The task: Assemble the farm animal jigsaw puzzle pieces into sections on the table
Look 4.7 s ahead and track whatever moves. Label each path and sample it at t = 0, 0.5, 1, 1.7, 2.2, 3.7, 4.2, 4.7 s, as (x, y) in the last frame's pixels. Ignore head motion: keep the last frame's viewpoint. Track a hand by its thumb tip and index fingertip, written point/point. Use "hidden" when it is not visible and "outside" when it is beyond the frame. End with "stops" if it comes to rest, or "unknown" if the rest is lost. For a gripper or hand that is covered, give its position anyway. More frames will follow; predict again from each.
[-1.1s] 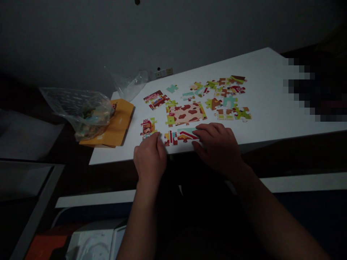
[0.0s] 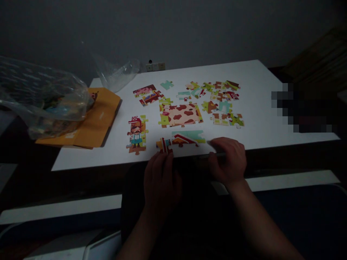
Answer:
yellow, red and blue striped puzzle piece: (164, 145) (166, 143) (166, 143) (167, 151) (220, 141) (246, 102) (246, 102) hidden
teal and red barn roof puzzle section: (188, 138) (188, 138) (188, 138) (188, 138) (188, 138) (191, 136) (190, 136) (195, 134)
left hand: (172, 170)/(172, 154) (173, 167)/(174, 152) (172, 167)/(173, 151) (166, 163)/(175, 158) (201, 160)/(212, 152) (224, 155)/(221, 129) (224, 154)/(222, 129) (223, 149)/(222, 133)
right hand: (211, 153)/(210, 144) (209, 155)/(207, 150) (208, 154)/(207, 150) (209, 154)/(207, 150) (226, 154)/(216, 147) (248, 114)/(241, 104) (248, 113)/(241, 103) (229, 125)/(224, 113)

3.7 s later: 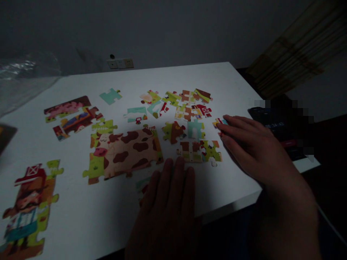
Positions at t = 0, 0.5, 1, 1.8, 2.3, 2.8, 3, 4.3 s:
yellow, red and blue striped puzzle piece: (221, 124) (221, 126) hidden hidden (221, 133) stops
teal and red barn roof puzzle section: (147, 188) (146, 187) (153, 184) (160, 187) hidden hidden hidden hidden
cow legs puzzle piece: (190, 151) (190, 151) (190, 151) (196, 146) (146, 175) (143, 180) (146, 179) (134, 190)
left hand: (198, 211)/(191, 171) (198, 209)/(192, 171) (195, 208)/(192, 178) (205, 219)/(198, 182) (139, 227)/(145, 217) (143, 222)/(143, 190) (143, 221)/(144, 190) (129, 215)/(135, 199)
right hand: (224, 141)/(215, 125) (224, 139)/(215, 125) (201, 167)/(193, 148) (200, 162)/(199, 139) (147, 181)/(144, 162) (144, 195)/(139, 170) (148, 193)/(144, 167) (142, 204)/(133, 186)

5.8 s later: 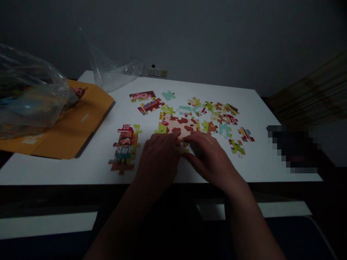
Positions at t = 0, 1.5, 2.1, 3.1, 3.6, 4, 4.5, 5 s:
cow legs puzzle piece: (182, 147) (180, 152) (180, 156) stops
left hand: (175, 149)/(180, 134) (179, 160)/(176, 141) (178, 166)/(172, 139) (179, 164)/(175, 144) stops
right hand: (185, 154)/(183, 142) (190, 157)/(184, 145) (252, 175)/(241, 175) (257, 172)/(244, 170) (249, 173)/(236, 174) (231, 144)/(225, 137) (215, 136)/(211, 123) (213, 138)/(214, 120)

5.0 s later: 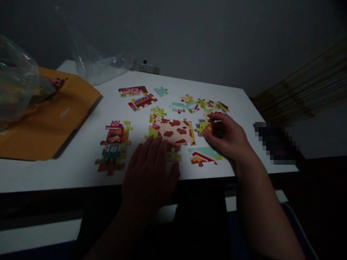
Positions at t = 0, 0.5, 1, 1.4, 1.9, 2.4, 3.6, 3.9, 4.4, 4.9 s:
brown, orange and green puzzle piece: (204, 128) (205, 128) (209, 125) (215, 117) (210, 121) (208, 122) (206, 125) stops
right hand: (205, 134)/(206, 117) (206, 134)/(204, 121) (206, 132)/(207, 118) (216, 124)/(214, 112) (212, 125)/(210, 113) (211, 125)/(207, 116) (215, 122)/(212, 121) (215, 123)/(213, 123) (211, 128)/(212, 120) (210, 127)/(217, 131)

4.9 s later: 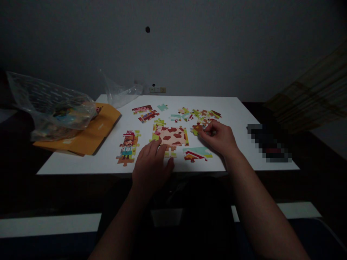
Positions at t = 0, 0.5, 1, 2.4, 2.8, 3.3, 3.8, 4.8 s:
brown, orange and green puzzle piece: (198, 130) (198, 130) (185, 150) (181, 150) (185, 152) (187, 153) (175, 136) (152, 115)
left hand: (169, 158)/(166, 147) (169, 158)/(167, 147) (170, 159)/(167, 148) (170, 159)/(169, 148) (170, 159)/(168, 148) (170, 160)/(168, 149) (160, 147)/(160, 131) (151, 115)/(152, 116)
right hand: (200, 131)/(207, 134) (199, 131)/(199, 123) (188, 148)/(189, 144) (185, 150)/(182, 144) (183, 157)/(186, 149) (186, 155)/(187, 149) (177, 132)/(170, 124) (155, 115)/(156, 117)

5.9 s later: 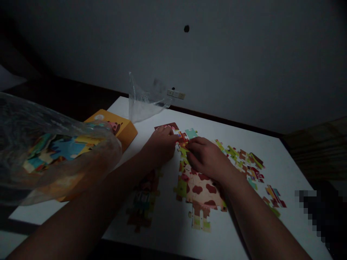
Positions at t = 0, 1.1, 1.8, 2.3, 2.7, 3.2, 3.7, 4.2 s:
yellow, red and blue striped puzzle piece: (275, 196) (275, 196) (275, 196) (275, 196) (273, 192) (269, 184) (278, 181) (193, 145)
left hand: (174, 142)/(181, 140) (183, 151)/(183, 133) (182, 149)/(181, 135) (176, 152)/(175, 136) (177, 154)/(177, 138) (182, 155)/(182, 135) (180, 158)/(180, 138) (176, 160)/(182, 143)
right hand: (190, 152)/(185, 150) (202, 217)/(193, 197) (203, 243)/(197, 212) (209, 246)/(203, 218) (290, 216)/(280, 196) (267, 192)/(266, 184) (271, 181)/(282, 183) (196, 144)/(197, 139)

